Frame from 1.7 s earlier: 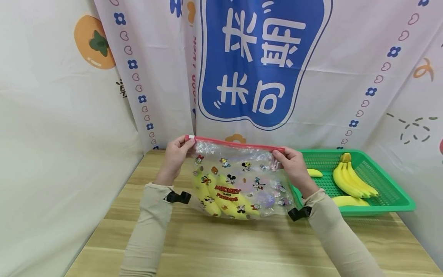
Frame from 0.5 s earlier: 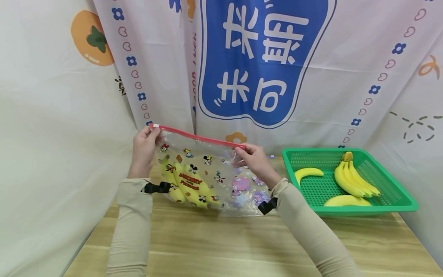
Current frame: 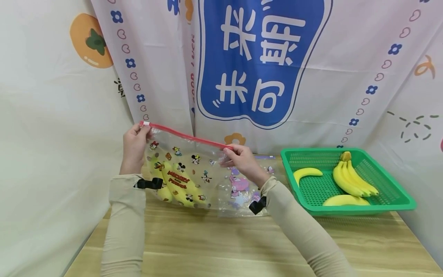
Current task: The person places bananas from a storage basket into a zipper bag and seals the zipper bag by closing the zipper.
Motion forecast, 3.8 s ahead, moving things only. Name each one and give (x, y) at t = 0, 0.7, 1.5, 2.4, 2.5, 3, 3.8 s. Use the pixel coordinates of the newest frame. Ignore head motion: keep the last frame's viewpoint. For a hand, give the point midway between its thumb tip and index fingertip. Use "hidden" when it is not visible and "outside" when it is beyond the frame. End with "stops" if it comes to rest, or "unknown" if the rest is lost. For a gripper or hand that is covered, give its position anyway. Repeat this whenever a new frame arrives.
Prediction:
red-zipper Mickey bag of bananas: (186, 168) (174, 170) (177, 165) stops
left hand: (145, 126) (137, 131) (140, 137) (140, 146) (145, 144) (199, 149) (223, 171)
right hand: (216, 150) (204, 151) (200, 149) (205, 158) (209, 160) (240, 164) (257, 178)

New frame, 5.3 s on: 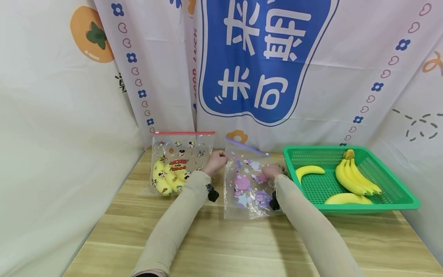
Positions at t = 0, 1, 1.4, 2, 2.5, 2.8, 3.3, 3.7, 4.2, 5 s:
purple-zipper cartoon plastic bag: (251, 181) (240, 171) (237, 173) (235, 177) (237, 178) (238, 180) (245, 170) (252, 159) (248, 170) (242, 180)
left hand: (222, 158) (221, 147) (220, 146) (208, 146) (210, 144) (216, 144) (216, 134) (227, 143) (241, 152) (246, 152)
right hand: (260, 170) (257, 141) (256, 141) (261, 147) (264, 153) (266, 162) (272, 157) (278, 152) (262, 160) (243, 172)

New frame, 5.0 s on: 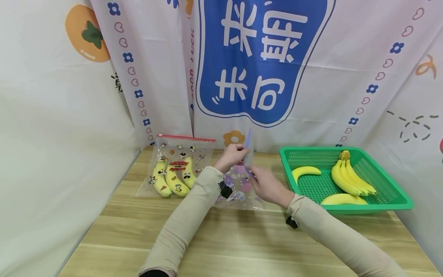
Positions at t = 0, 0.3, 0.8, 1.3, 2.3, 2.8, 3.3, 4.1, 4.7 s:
left hand: (243, 152) (242, 155) (242, 159) (241, 158) (242, 158) (241, 160) (241, 159) (239, 161) (237, 158)
right hand: (241, 172) (240, 181) (242, 183) (243, 185) (243, 182) (241, 183) (240, 181) (248, 177) (255, 172)

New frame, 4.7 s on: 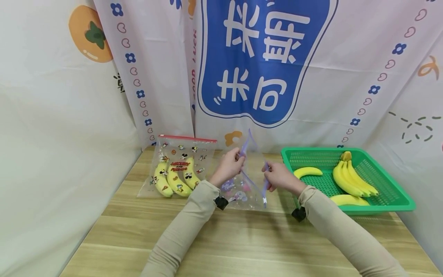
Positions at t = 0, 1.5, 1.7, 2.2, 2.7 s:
left hand: (239, 158) (226, 155) (224, 154) (223, 153) (232, 157)
right hand: (257, 172) (272, 167) (274, 168) (275, 168) (268, 171)

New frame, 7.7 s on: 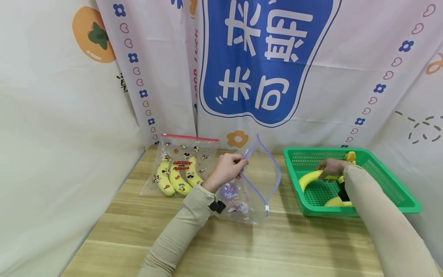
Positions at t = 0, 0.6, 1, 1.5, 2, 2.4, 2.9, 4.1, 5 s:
single yellow banana: (311, 175) (313, 171) (316, 168) (311, 162) (296, 159) (282, 161) (274, 168) (264, 188) (258, 191)
left hand: (240, 166) (240, 166) (241, 166) (242, 165) (244, 165) (243, 164) (243, 162) (245, 163) (247, 159)
right hand: (311, 176) (314, 170) (318, 168) (315, 162) (299, 159) (287, 161) (278, 166) (266, 184) (259, 188)

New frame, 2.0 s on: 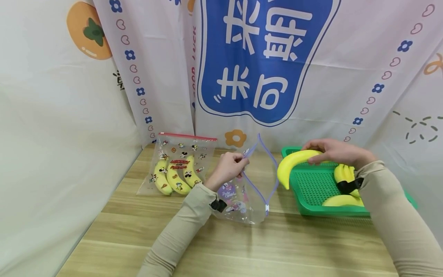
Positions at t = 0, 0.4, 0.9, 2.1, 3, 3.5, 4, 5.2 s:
single yellow banana: (295, 158) (280, 161) (273, 168) (263, 188) (256, 191) (253, 192) stops
right hand: (298, 158) (286, 161) (276, 166) (264, 184) (257, 187) (255, 186) (255, 187) (270, 163)

